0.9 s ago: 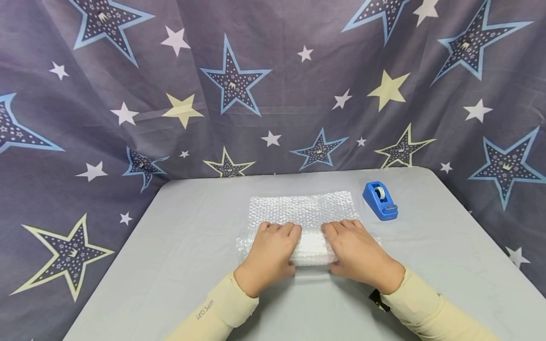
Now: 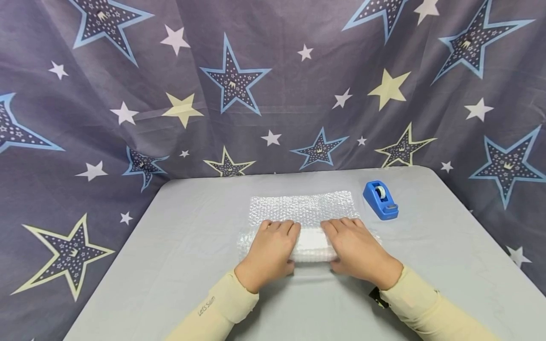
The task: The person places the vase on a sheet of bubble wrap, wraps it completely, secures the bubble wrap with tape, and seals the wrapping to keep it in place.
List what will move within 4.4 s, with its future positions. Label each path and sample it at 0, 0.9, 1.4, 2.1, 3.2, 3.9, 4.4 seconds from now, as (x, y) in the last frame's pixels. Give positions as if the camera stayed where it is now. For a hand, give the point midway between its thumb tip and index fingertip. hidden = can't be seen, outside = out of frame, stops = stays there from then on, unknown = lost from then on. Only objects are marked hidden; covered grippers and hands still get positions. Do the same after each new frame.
left hand: (287, 242) (285, 239) (282, 234) (282, 232) (280, 231) (279, 248) (279, 249)

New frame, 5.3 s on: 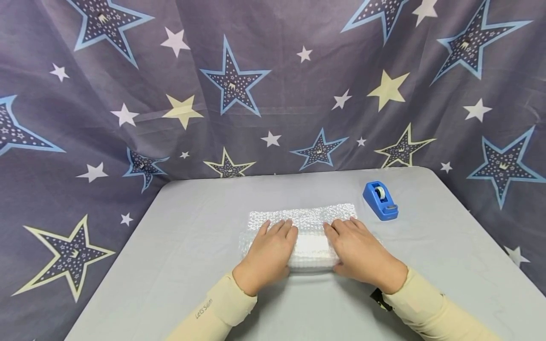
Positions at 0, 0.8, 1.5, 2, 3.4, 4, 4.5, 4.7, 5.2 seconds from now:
left hand: (282, 245) (281, 246) (278, 246) (278, 245) (276, 242) (275, 240) (275, 238) (275, 237) (276, 234)

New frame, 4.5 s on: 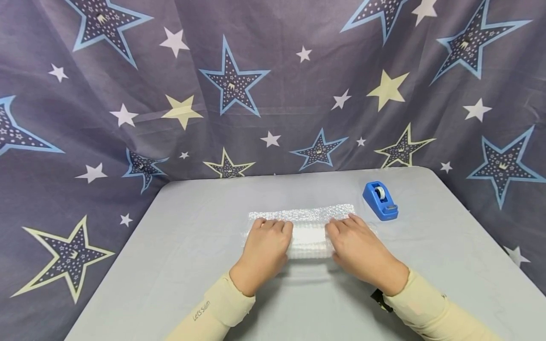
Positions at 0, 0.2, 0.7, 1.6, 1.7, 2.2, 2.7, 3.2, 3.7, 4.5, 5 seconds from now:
left hand: (274, 239) (275, 237) (276, 234) (276, 231) (275, 233) (273, 236) (274, 232) (275, 232) (274, 231) (275, 226) (275, 226)
right hand: (326, 240) (325, 240) (324, 238) (325, 227) (325, 227) (326, 226) (326, 227) (324, 226) stops

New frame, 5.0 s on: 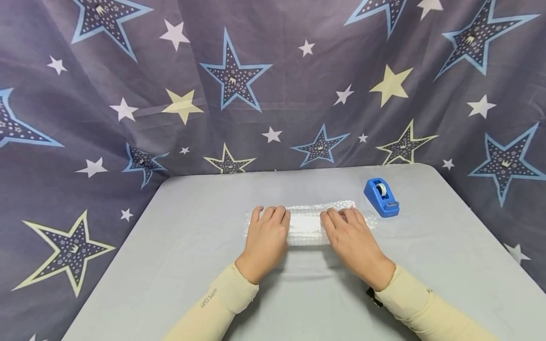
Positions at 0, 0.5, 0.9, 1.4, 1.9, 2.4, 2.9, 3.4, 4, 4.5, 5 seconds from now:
left hand: (276, 222) (280, 227) (280, 224) (281, 224) (281, 223) (281, 223) (281, 224) (276, 221) (277, 224) (276, 233) (276, 234)
right hand: (323, 220) (325, 221) (324, 224) (325, 224) (324, 226) (322, 224) (321, 227) (321, 227) (324, 230) (326, 235) (326, 236)

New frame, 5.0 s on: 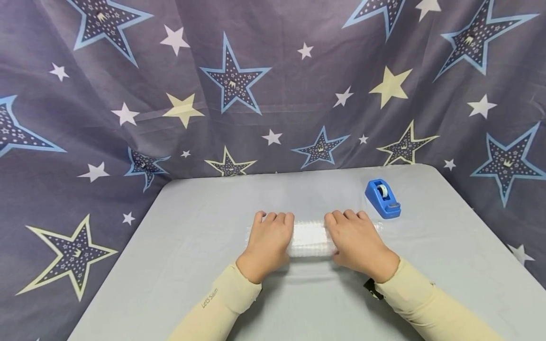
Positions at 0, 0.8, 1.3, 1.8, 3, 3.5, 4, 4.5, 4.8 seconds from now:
white vase in clear bubble wrap: (311, 239) (310, 235) (310, 234) (310, 233) (310, 229) stops
left hand: (277, 237) (279, 234) (278, 234) (277, 233) (277, 227) (277, 228) (276, 223) stops
right hand: (327, 239) (324, 234) (324, 234) (324, 230) (326, 228) (325, 223) stops

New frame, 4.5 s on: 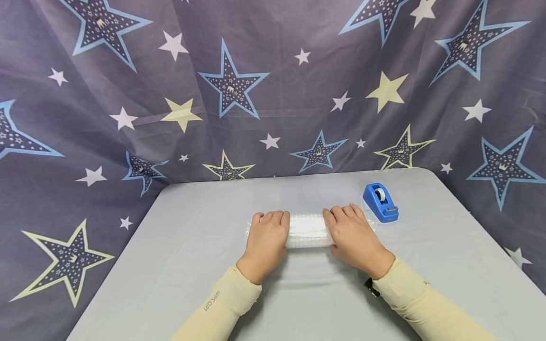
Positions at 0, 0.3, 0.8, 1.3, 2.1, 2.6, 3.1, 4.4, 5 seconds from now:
white vase in clear bubble wrap: (308, 231) (308, 230) (308, 229) (308, 229) (308, 231) (308, 242) (309, 244) (308, 239) (308, 238)
left hand: (275, 225) (276, 226) (276, 226) (276, 225) (274, 230) (273, 245) (275, 246) (273, 237) (272, 234)
right hand: (322, 226) (321, 225) (321, 225) (321, 224) (322, 228) (326, 241) (327, 242) (324, 235) (321, 232)

